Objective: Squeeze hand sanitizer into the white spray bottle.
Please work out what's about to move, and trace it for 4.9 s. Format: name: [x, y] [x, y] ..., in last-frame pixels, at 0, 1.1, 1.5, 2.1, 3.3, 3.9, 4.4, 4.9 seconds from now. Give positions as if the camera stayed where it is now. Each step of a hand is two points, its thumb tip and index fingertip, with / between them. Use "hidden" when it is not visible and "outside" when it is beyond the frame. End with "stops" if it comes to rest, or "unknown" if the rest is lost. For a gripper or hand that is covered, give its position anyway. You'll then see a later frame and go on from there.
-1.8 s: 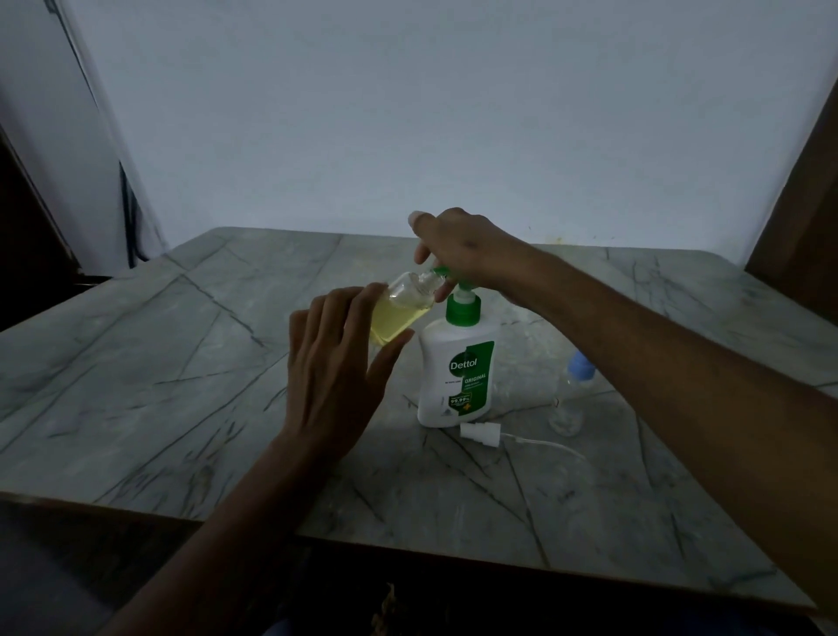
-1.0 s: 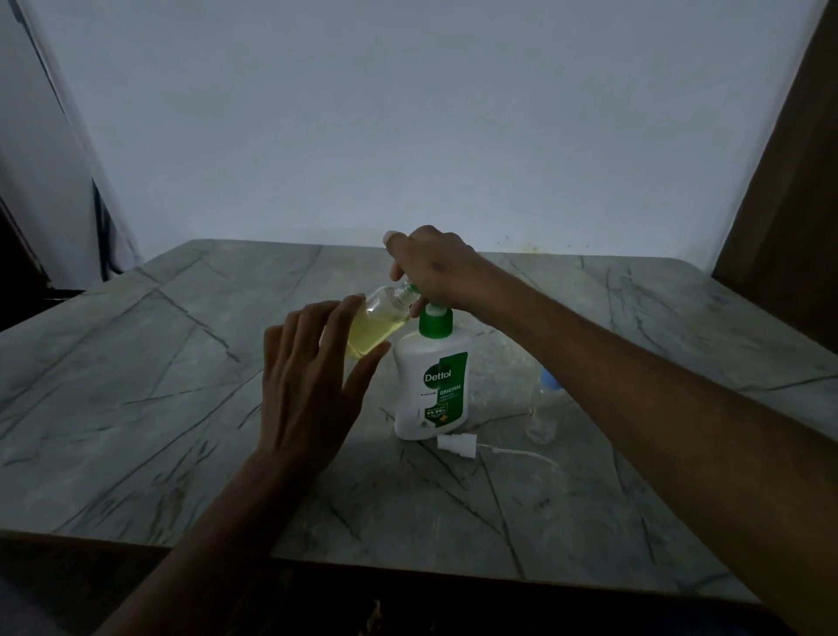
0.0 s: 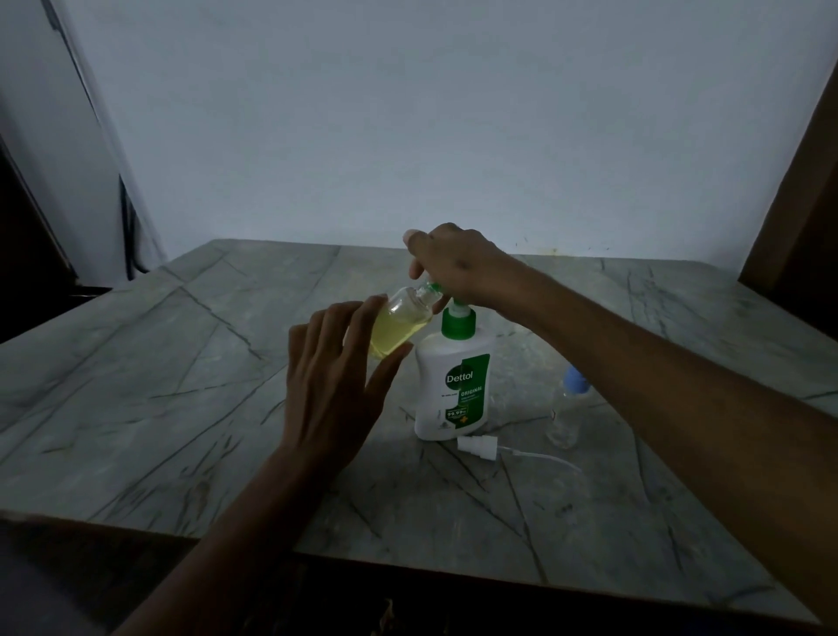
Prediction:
right hand: [412, 229]/[417, 265] [410, 234]/[415, 270] [409, 235]/[412, 268] [411, 242]/[414, 276] [410, 237]/[413, 270] [407, 245]/[411, 275] [403, 244]/[411, 275] [411, 239]/[417, 271]

